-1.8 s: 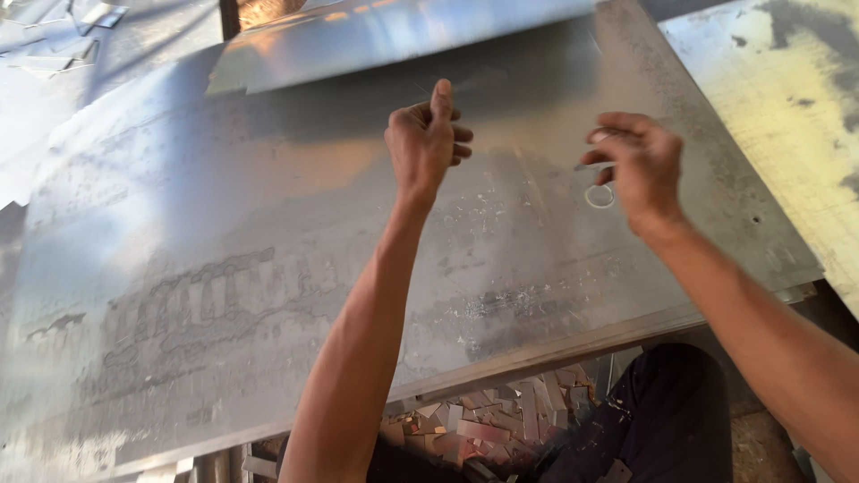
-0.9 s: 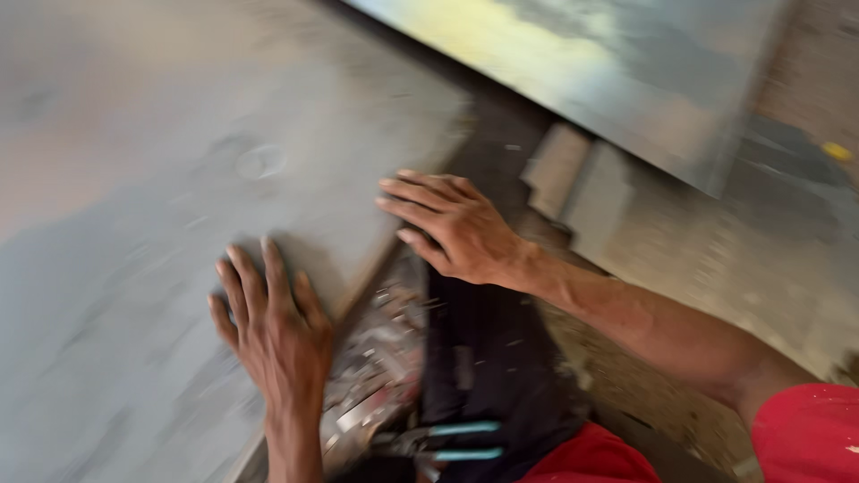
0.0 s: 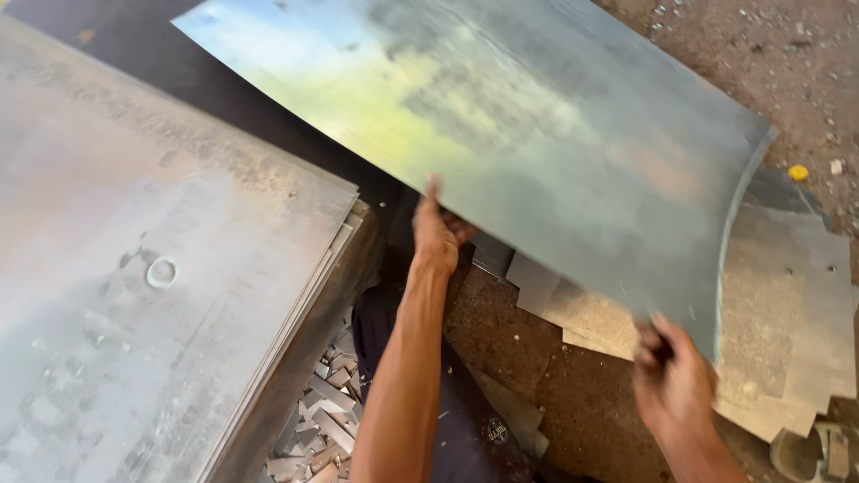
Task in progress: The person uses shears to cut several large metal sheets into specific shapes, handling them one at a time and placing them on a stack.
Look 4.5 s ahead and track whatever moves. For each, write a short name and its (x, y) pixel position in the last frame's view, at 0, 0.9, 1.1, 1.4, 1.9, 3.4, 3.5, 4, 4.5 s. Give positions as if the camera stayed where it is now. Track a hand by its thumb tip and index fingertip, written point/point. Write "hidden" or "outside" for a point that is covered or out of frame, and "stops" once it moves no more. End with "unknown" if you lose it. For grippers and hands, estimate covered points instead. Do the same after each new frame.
large metal sheet: (510, 127) (255, 300) (211, 402) outside outside (265, 479) (270, 477) outside outside
small dark marking gauge: hidden hidden hidden hidden hidden (509, 347) (512, 353) (523, 379) hidden
left hand: (440, 182)/(446, 189) (369, 384)/(402, 412) outside outside (448, 446)/(412, 403) (417, 462)/(425, 387) (419, 463)/(424, 386) (456, 463)/(449, 422) outside/(412, 470)
right hand: (662, 319)/(660, 318) (625, 335)/(624, 341) (576, 310)/(588, 318) (489, 298)/(502, 307) (479, 456)/(470, 449) (513, 356)/(506, 337) (506, 369)/(504, 352) (522, 393)/(521, 376) outside/(484, 477)

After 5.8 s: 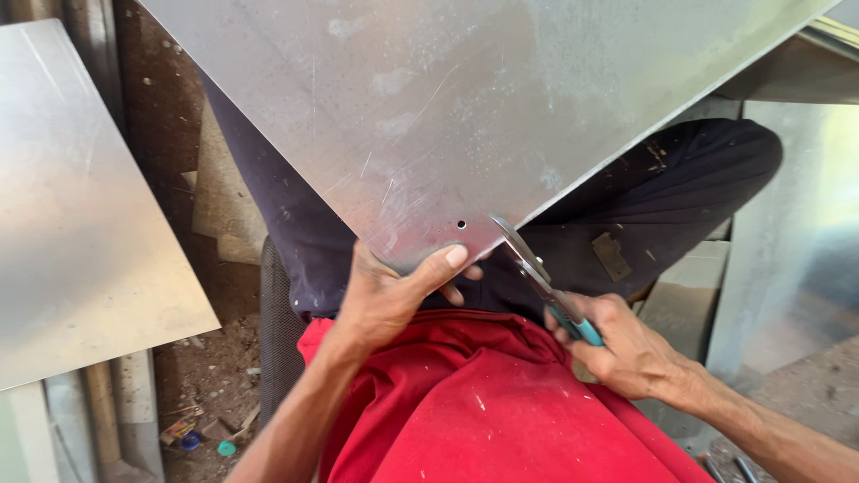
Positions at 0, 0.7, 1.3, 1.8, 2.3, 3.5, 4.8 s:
large metal sheet: (456, 94) (637, 89) (625, 99) (591, 86) (615, 40) (772, 43) (533, 98)
tin snips with teal handles: (544, 286) (647, 324) (637, 304) (662, 286) (681, 280) (720, 301) (597, 292)
left hand: (451, 247)/(455, 239) (705, 241)/(692, 232) (706, 235)/(685, 225) (678, 248)/(667, 247) (672, 252)/(668, 238) (771, 252)/(760, 242) (540, 249)/(528, 206)
right hand: (576, 348)/(559, 333) (610, 394)/(584, 334) (595, 353)/(583, 331) (606, 331)/(599, 312) (636, 326)/(634, 313) (662, 339)/(646, 315) (638, 356)/(592, 313)

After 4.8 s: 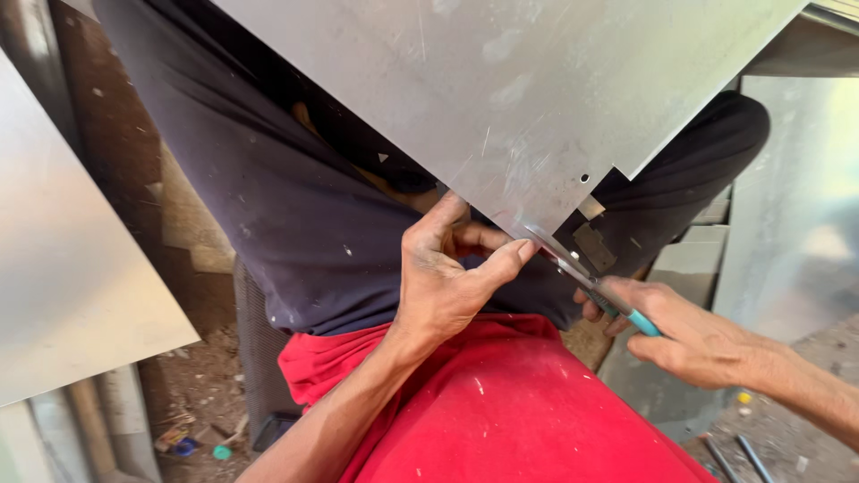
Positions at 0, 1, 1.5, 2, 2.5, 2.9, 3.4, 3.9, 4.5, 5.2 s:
large metal sheet: (510, 74) (468, 40) (587, 6) (642, 27) (591, 23) (606, 27) (664, 11) (646, 24) (681, 30) outside
tin snips with teal handles: (588, 282) (579, 296) (625, 301) (628, 286) (621, 284) (630, 290) (643, 271) (631, 289) (638, 297) (627, 296)
left hand: (524, 242)/(510, 194) (499, 256)/(486, 231) (641, 204)/(638, 205) (706, 212)/(704, 201) (663, 203)/(658, 190) (661, 201)/(651, 185) (725, 211)/(718, 199) (717, 202)/(713, 191) (757, 205)/(741, 183) (754, 195)/(708, 166)
right hand: (633, 348)/(584, 302) (618, 349)/(611, 311) (600, 379)/(583, 341) (596, 343)/(590, 320) (609, 366)/(597, 341) (634, 355)/(624, 354) (590, 333)/(580, 311) (634, 369)/(619, 339) (617, 379)/(605, 332) (616, 327)/(610, 325)

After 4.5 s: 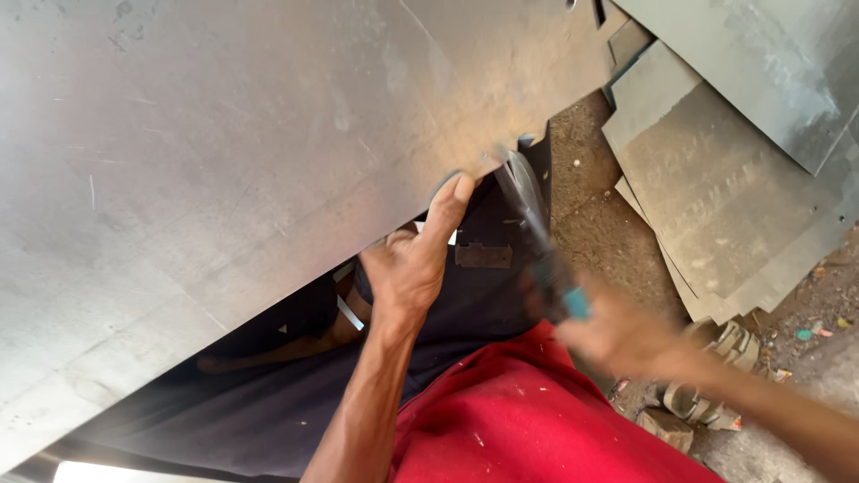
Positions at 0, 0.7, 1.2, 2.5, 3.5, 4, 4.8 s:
large metal sheet: (242, 154) (202, 135) (196, 117) (160, 187) (187, 150) (130, 204) (155, 307)
tin snips with teal handles: (540, 241) (529, 249) (513, 266) (465, 220) (474, 200) (549, 183) (453, 255)
left hand: (468, 168)/(452, 152) (492, 131)/(458, 121) (548, 130)/(528, 148) (284, 225)/(307, 207) (431, 131)/(424, 116) (438, 121)/(430, 108) (246, 302)/(259, 300)
right hand: (568, 333)/(537, 293) (537, 286)/(537, 283) (516, 305)/(509, 299) (540, 278)/(507, 250) (460, 297)/(457, 285) (557, 253)/(550, 240) (526, 275)/(504, 267)

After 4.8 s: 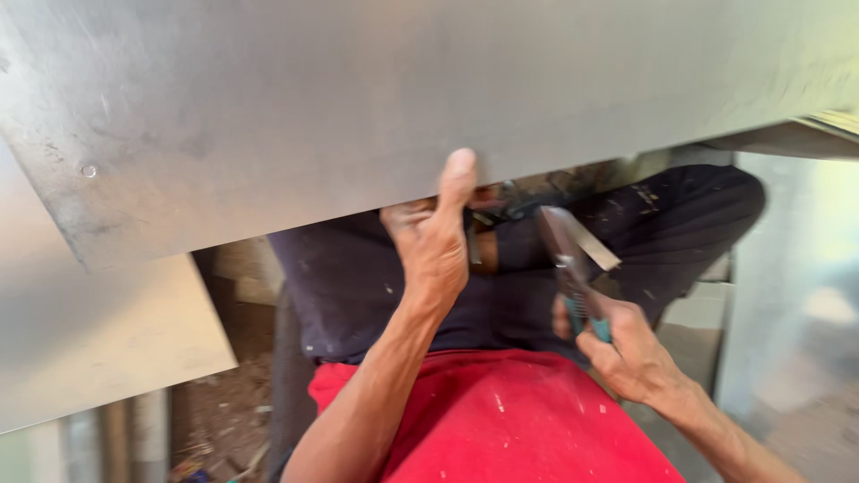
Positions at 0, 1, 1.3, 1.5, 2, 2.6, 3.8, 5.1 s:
large metal sheet: (389, 94) (331, 94) (360, 88) (372, 77) (312, 94) (456, 74) (461, 1) (592, 50)
tin snips with teal handles: (573, 275) (559, 243) (558, 244) (588, 245) (530, 326) (553, 328) (553, 328) (625, 345)
small dark marking gauge: (595, 278) (595, 278) (595, 278) (595, 278) (595, 278) (642, 244) (654, 183) (561, 243)
left hand: (454, 163)/(454, 170) (489, 181)/(489, 181) (540, 189)/(541, 180) (545, 182)/(543, 181) (410, 199)/(434, 172) (456, 230)/(437, 255) (544, 202)/(536, 217) (670, 222)/(663, 219)
right hand: (588, 334)/(566, 316) (559, 332)/(538, 289) (527, 334)/(515, 311) (569, 301)/(569, 294) (570, 376)/(584, 357) (627, 253)/(645, 243) (678, 192)/(678, 184) (570, 405)/(560, 372)

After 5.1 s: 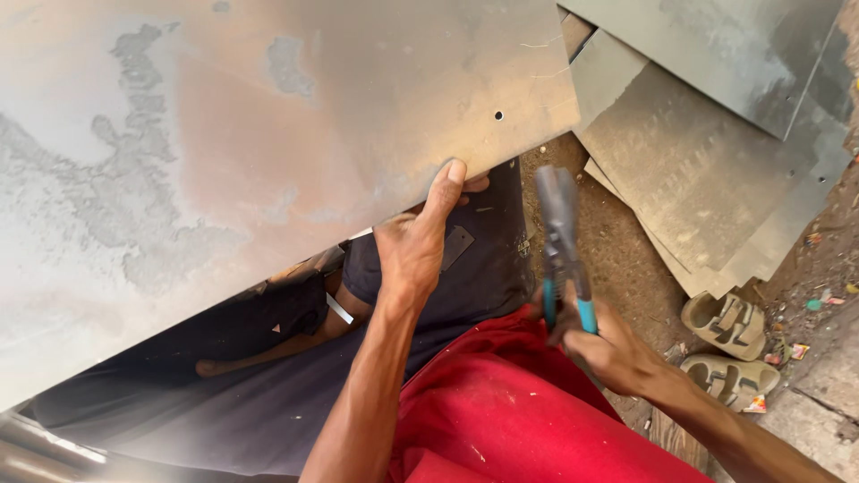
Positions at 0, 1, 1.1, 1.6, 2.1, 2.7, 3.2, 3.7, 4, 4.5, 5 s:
large metal sheet: (242, 141) (240, 170) (209, 210) (146, 255) (114, 287) (96, 302) (82, 303) (131, 277) (55, 370) (38, 405) (105, 309)
tin snips with teal handles: (562, 255) (520, 266) (514, 296) (361, 334) (345, 343) (305, 372) (308, 352) (398, 299) (298, 357) (258, 382) (400, 305)
small metal offcut strip: hidden hidden hidden hidden hidden (227, 399) (191, 430) hidden hidden hidden hidden
left hand: (459, 169)/(462, 161) (439, 186)/(436, 186) (355, 250)/(348, 248) (230, 386)/(235, 372) (210, 407)/(224, 399) (245, 415)/(254, 415) (202, 440)/(186, 441) (244, 390)/(275, 385) outside/(133, 476) outside (246, 357)/(243, 345)
right hand: (570, 339)/(546, 313) (541, 329)/(533, 322) (543, 325)/(544, 319) (426, 363)/(415, 309) (411, 378)/(400, 333) (379, 391)/(377, 366) (394, 364)/(390, 347) (460, 298)/(446, 296) (392, 349)/(361, 330) (342, 356)/(335, 346) (466, 332)/(445, 328)

